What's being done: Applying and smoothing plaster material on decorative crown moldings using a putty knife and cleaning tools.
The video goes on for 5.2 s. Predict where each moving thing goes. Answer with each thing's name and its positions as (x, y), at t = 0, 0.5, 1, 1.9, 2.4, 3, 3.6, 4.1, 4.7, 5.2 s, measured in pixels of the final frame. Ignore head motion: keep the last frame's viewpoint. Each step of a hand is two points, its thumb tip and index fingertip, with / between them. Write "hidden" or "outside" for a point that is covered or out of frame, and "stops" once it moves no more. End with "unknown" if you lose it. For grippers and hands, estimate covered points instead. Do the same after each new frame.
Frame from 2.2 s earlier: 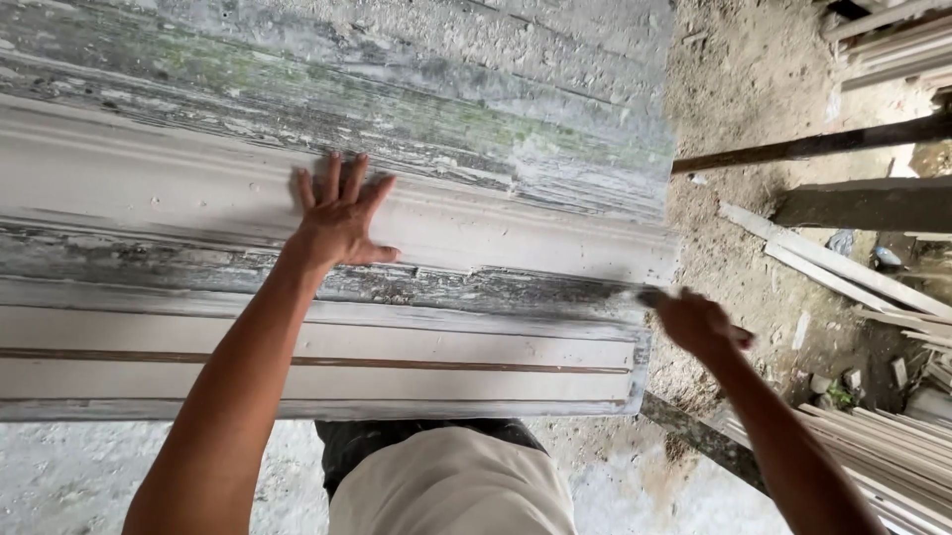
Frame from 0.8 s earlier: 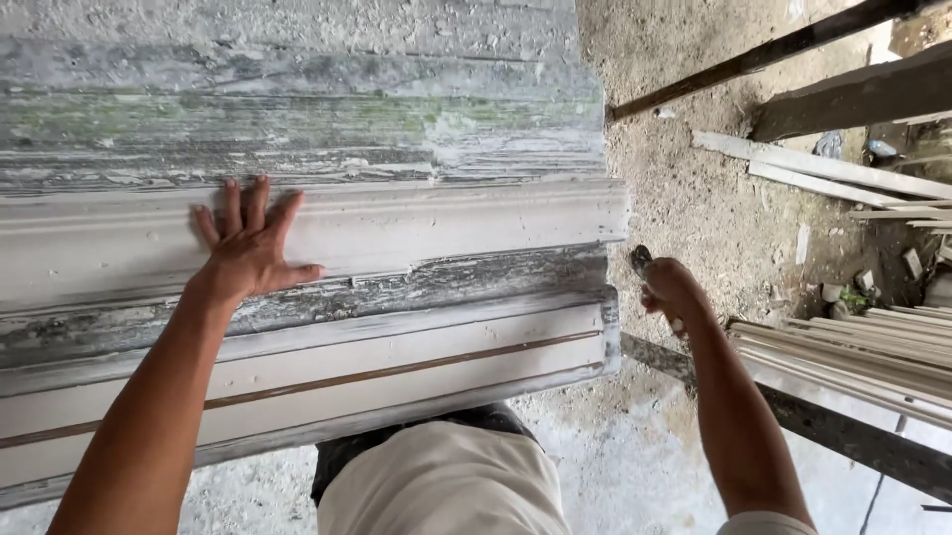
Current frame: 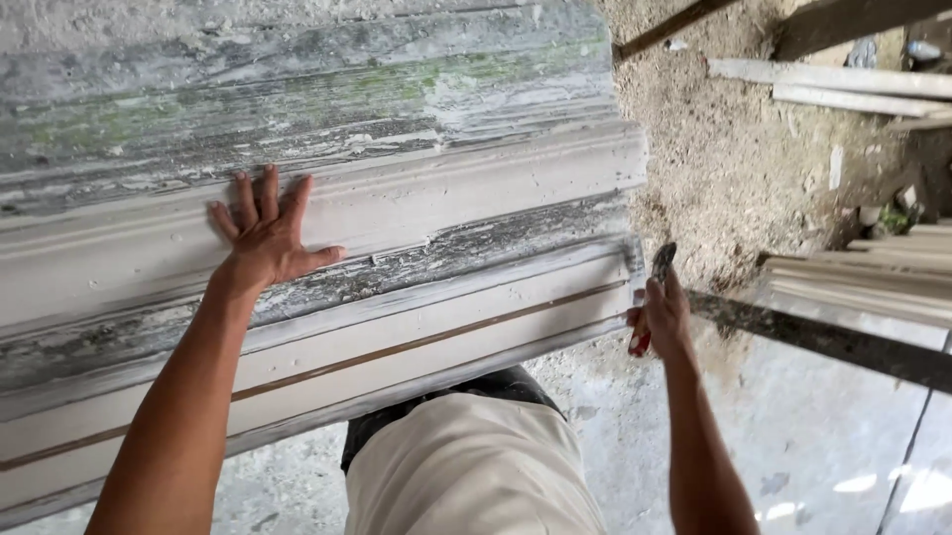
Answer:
putty knife with red-brown handle: (654, 294) (589, 375) (536, 389) (554, 357) (631, 340) (644, 326) (665, 312) (676, 329) (691, 272) (710, 295)
left hand: (343, 260)/(305, 182) (357, 246)/(312, 167) (397, 407)/(416, 333) (393, 397)/(435, 331) (414, 388)/(446, 322) (586, 315)/(573, 257) (607, 270)/(601, 226) (609, 280)/(600, 235) (612, 288)/(597, 245) (615, 286)/(598, 242)
right hand: (656, 281)/(659, 273) (597, 371)/(591, 368) (550, 381)/(552, 367) (582, 342)/(567, 342) (654, 328)/(642, 320) (646, 321)/(657, 305) (668, 294)/(666, 283) (683, 310)/(681, 297) (691, 281)/(683, 262) (700, 283)/(688, 267)

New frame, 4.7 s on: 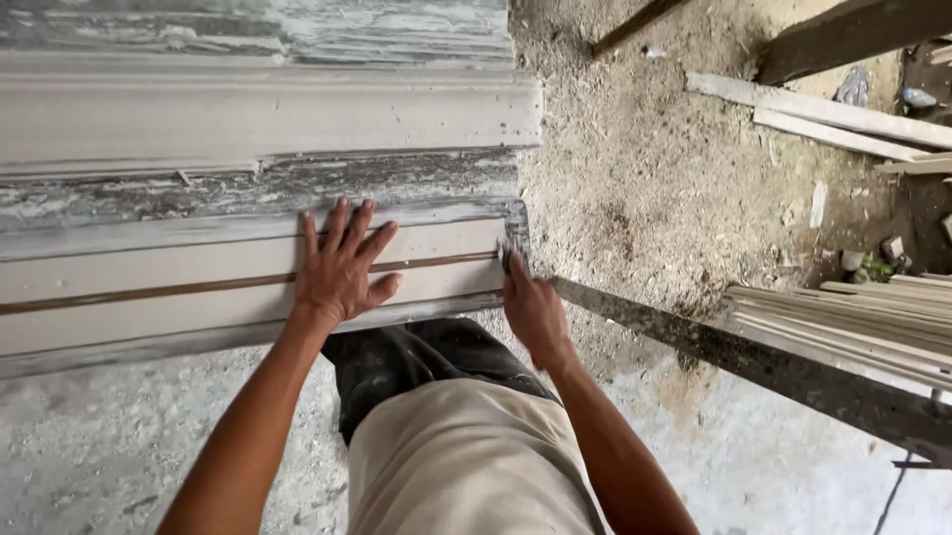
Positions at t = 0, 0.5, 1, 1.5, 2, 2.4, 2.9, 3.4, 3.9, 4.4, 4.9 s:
putty knife with red-brown handle: (513, 278) (527, 308) (530, 340) (533, 278) (552, 245) (573, 276) (549, 281) (563, 246) (598, 219) (538, 321) (523, 309)
right hand: (508, 288)/(509, 265) (514, 292)/(511, 272) (519, 310)/(518, 287) (522, 273)/(519, 256) (558, 230)/(549, 256) (556, 244)/(562, 265) (557, 288)/(534, 265) (564, 263)/(547, 253) (575, 227)/(571, 213) (532, 319)/(529, 291) (518, 317)/(520, 291)

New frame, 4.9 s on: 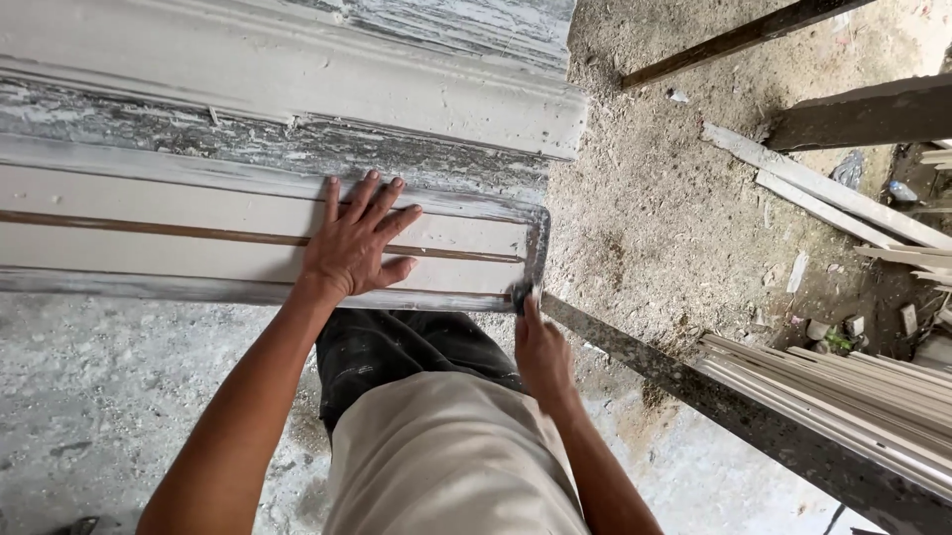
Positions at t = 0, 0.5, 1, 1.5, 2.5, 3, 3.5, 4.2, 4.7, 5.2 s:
putty knife with red-brown handle: (528, 317) (538, 272) (533, 300) (549, 292) (584, 271) (557, 277) (615, 252) (537, 233) (482, 202) (497, 228)
left hand: (415, 263)/(416, 205) (417, 259)/(418, 203) (417, 259)/(417, 202) (416, 261)/(417, 202) (414, 260)/(413, 201) (411, 259)/(411, 200) (412, 253)/(412, 195) (322, 203)/(276, 159) (180, 169)/(82, 169) (171, 163)/(93, 164)
right hand: (523, 324)/(527, 298) (528, 282)/(532, 258) (528, 291)/(531, 270) (543, 276)/(541, 263) (580, 260)/(572, 274) (561, 292)/(549, 265) (596, 261)/(587, 250) (543, 248)/(536, 211) (478, 210)/(459, 182) (485, 244)/(469, 215)

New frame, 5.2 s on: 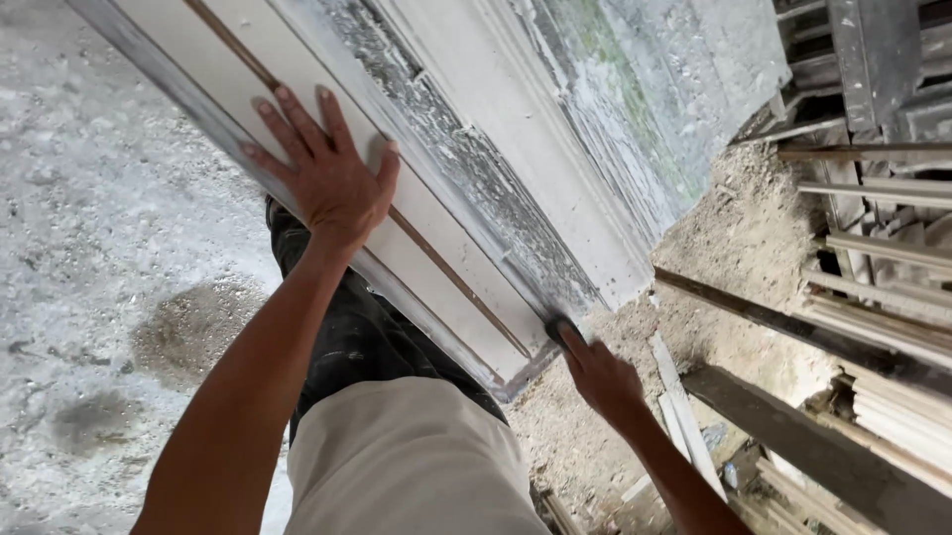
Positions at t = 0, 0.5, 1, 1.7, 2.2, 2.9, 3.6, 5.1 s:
putty knife with red-brown handle: (574, 346) (560, 352) (520, 292) (502, 254) (500, 255) (476, 198) (431, 130) (428, 167)
left hand: (386, 146)/(315, 98) (385, 145)/(317, 99) (381, 144)/(317, 97) (381, 140)/(317, 90) (372, 133)/(307, 84) (364, 129)/(306, 82) (363, 128)/(311, 80) (262, 8)/outside
right hand: (556, 352)/(554, 321) (545, 350)/(544, 316) (521, 309)/(521, 282) (499, 263)/(499, 234) (491, 268)/(492, 236) (467, 214)/(469, 181) (426, 154)/(433, 132) (414, 172)/(420, 138)

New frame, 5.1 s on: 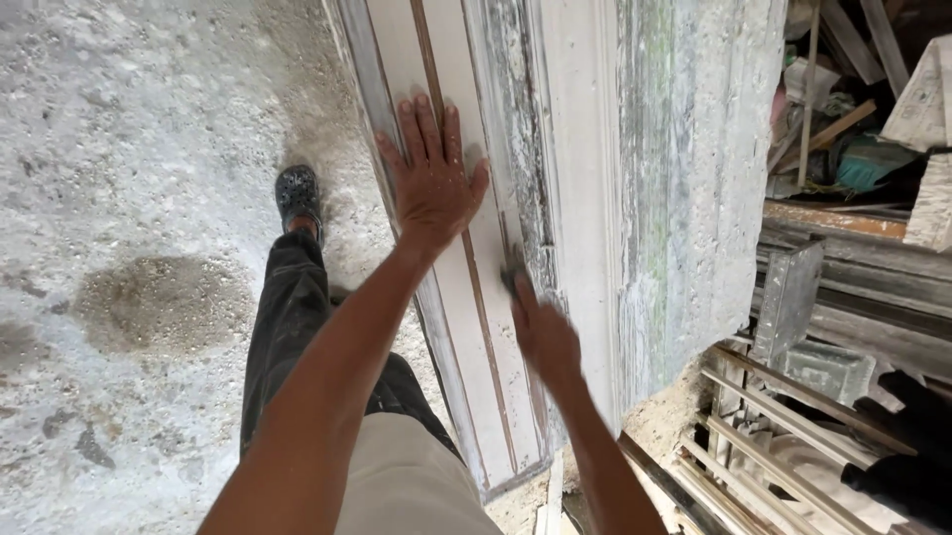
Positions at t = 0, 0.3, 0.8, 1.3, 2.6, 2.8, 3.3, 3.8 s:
putty knife with red-brown handle: (522, 297) (521, 242) (529, 220) (540, 266) outside outside outside (595, 479)
long plaster-filled mold with brown center stripe: (466, 235) (466, 235) (466, 235) (466, 235) (466, 235) (466, 235) (466, 235) (507, 220)
left hand: (484, 156)/(447, 102) (485, 162)/(450, 108) (484, 162)/(451, 108) (486, 160)/(450, 106) outside/(601, 530) outside (492, 331)/(468, 289) (548, 309)/(536, 248)
right hand: (514, 298)/(521, 271) (514, 256)/(522, 230) (517, 230)/(522, 209) (538, 260)/(528, 256) outside outside (584, 534)/(571, 523) (611, 468)/(601, 461)

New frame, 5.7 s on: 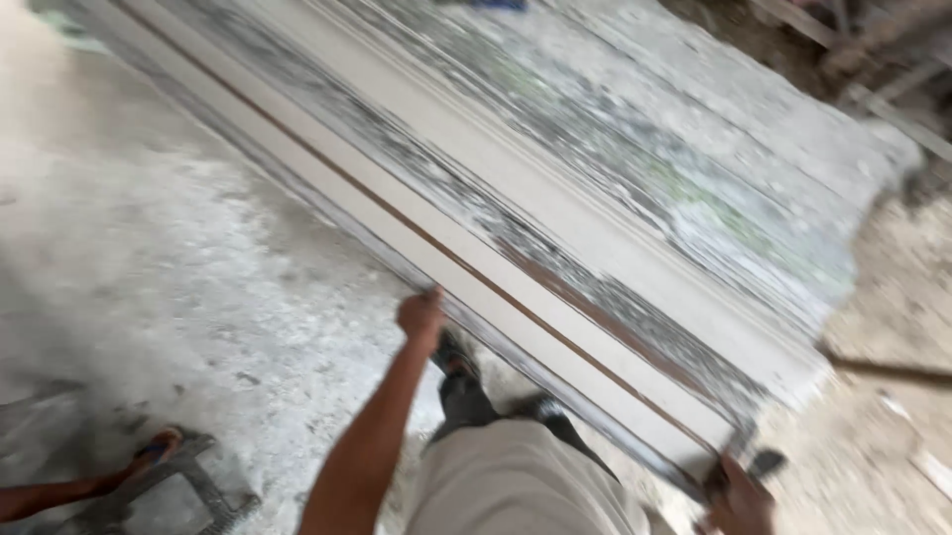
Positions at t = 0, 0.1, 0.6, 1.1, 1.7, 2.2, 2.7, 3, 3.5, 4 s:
putty knife with red-brown handle: hidden (724, 491) (729, 522) (583, 433) (511, 370) (442, 272) (473, 273) (446, 320) (465, 341) (493, 353)
long plaster-filled mold with brown center stripe: (419, 235) (426, 241) (460, 278) (482, 261) stops
left hand: (436, 280)/(436, 306) (431, 293)/(430, 311) (422, 295)/(411, 304) (396, 325)/(383, 315) (371, 364)/(353, 352) (320, 356)/(309, 346) (237, 291)/(237, 295) (221, 286)/(226, 286) (207, 228)/(209, 222) (216, 263)/(220, 260)

